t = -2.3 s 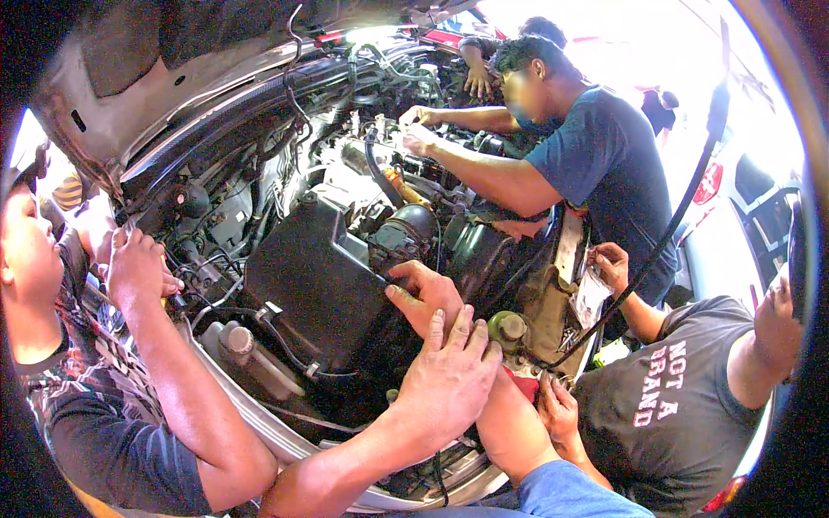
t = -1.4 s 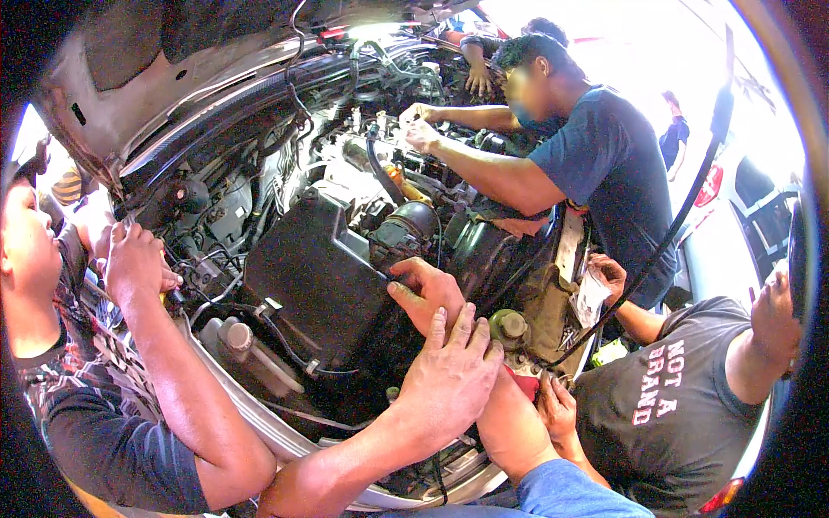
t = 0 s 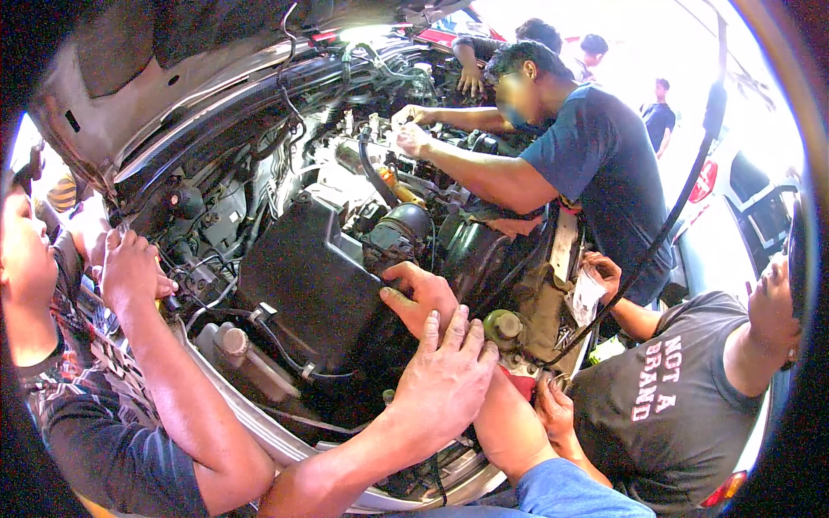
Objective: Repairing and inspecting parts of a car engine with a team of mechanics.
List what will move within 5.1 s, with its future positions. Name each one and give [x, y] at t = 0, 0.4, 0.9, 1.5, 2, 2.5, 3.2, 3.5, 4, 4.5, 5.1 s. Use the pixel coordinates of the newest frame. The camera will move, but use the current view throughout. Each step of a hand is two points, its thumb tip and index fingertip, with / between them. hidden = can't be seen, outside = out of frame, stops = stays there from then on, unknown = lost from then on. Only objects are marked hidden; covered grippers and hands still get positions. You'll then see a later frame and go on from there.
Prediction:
left hand: [475, 383]/[484, 341] [540, 516]/[574, 478] [102, 248]/[121, 210] [96, 263]/[116, 224] [104, 256]/[114, 236] [102, 261]/[112, 240] [103, 261]/[110, 241] [103, 257]/[110, 237] [104, 262]/[110, 242] [106, 263]/[112, 243] [107, 255]/[112, 232]

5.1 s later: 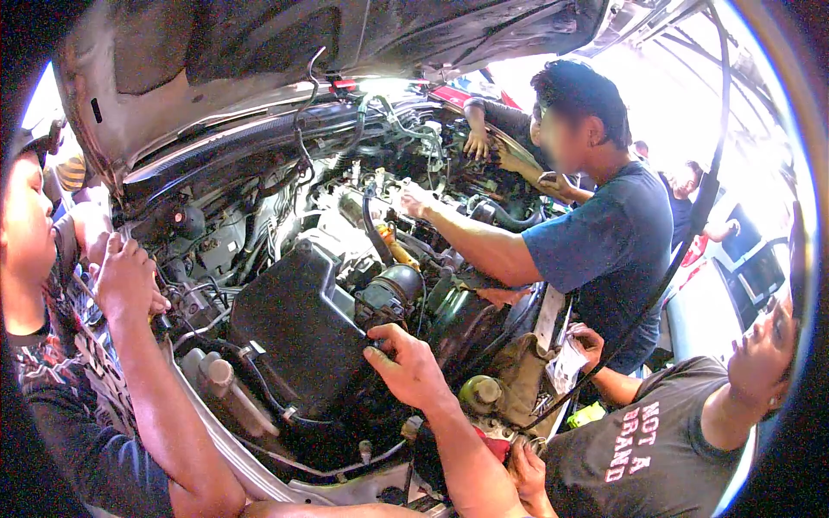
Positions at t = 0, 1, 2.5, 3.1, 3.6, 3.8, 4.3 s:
left hand: [108, 257]/[116, 236] [486, 507]/[498, 492] [479, 515]/[503, 489] outside/[501, 496] [468, 512]/[492, 487] stops

